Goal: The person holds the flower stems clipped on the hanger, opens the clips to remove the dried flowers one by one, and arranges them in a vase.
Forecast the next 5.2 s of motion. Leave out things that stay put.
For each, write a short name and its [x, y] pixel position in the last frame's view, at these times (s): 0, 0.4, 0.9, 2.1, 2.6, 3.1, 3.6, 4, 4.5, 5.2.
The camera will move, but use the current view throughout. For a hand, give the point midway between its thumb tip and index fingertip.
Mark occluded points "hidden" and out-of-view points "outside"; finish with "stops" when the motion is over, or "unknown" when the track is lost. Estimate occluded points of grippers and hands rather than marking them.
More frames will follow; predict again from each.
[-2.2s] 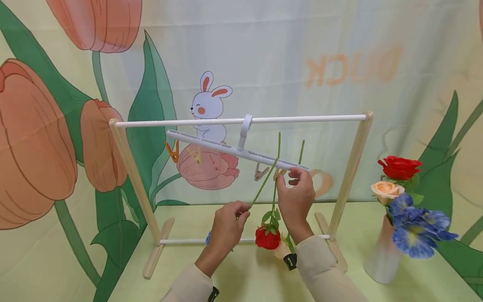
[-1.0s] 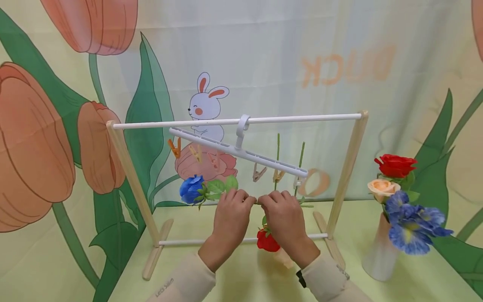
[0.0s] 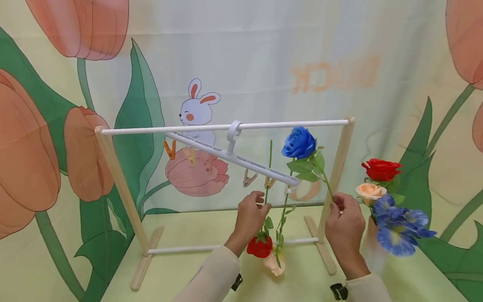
blue rose: [308, 158] [371, 147] [420, 138] [368, 194] stops
red rose: [261, 239] [269, 234] [268, 235] [267, 239] [273, 240] [272, 247] [268, 248] [268, 247] [267, 249] [260, 253]
left hand: [264, 195] [269, 196] [267, 197] [269, 197] [271, 197] [269, 197] [268, 196] [267, 197] [266, 201] [262, 211]
right hand: [327, 196] [375, 192] [399, 184] [345, 191] [284, 189] [272, 179] [272, 175] stops

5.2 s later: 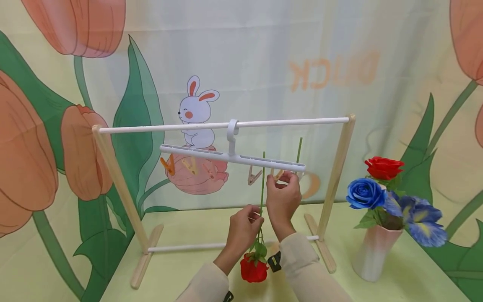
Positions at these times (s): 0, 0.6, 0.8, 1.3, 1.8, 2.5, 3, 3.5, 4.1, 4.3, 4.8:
red rose: [257, 254] [247, 265] [243, 270] [234, 267] [202, 231] [198, 213] [221, 188] [312, 132] [438, 101] [482, 98] outside
peach rose: [283, 248] [283, 248] [283, 248] [283, 248] [283, 248] [283, 248] [283, 248] [283, 248] [294, 228] [297, 228] [303, 230]
left hand: [261, 210] [255, 220] [253, 224] [248, 220] [244, 207] [244, 204] [261, 209] [272, 201] [284, 185] [286, 185] [287, 188]
right hand: [274, 172] [276, 172] [275, 172] [278, 175] [264, 188] [258, 203] [273, 196] [325, 180] [400, 171] [420, 171] [422, 176]

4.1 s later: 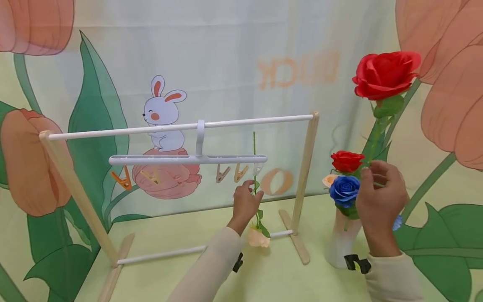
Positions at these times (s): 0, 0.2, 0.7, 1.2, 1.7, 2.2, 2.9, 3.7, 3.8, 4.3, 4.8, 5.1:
red rose: [386, 97] [421, 94] [428, 104] [362, 176] stops
peach rose: [259, 226] [263, 225] [270, 226] [268, 229] [266, 232] [267, 242] [270, 250] [241, 258] [233, 261] [177, 258] [155, 249] [148, 247]
left hand: [257, 183] [259, 183] [260, 186] [262, 187] [264, 189] [266, 192] [266, 196] [251, 208] [247, 210] [230, 214] [214, 216] [214, 215]
right hand: [359, 163] [376, 163] [379, 167] [379, 169] [326, 170] [273, 173] [268, 171] [268, 169] [269, 169] [272, 166] [273, 169] [265, 186]

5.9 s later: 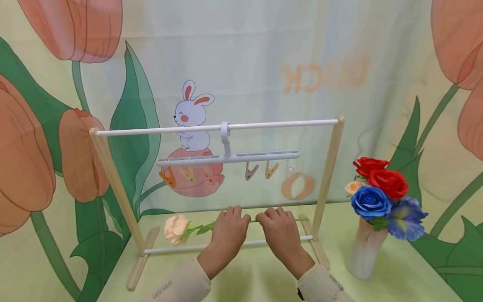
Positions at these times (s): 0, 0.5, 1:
peach rose: [191, 228] [239, 168] [321, 140]
left hand: [243, 217] [264, 215] [301, 224]
right hand: [258, 214] [285, 202] [326, 194]

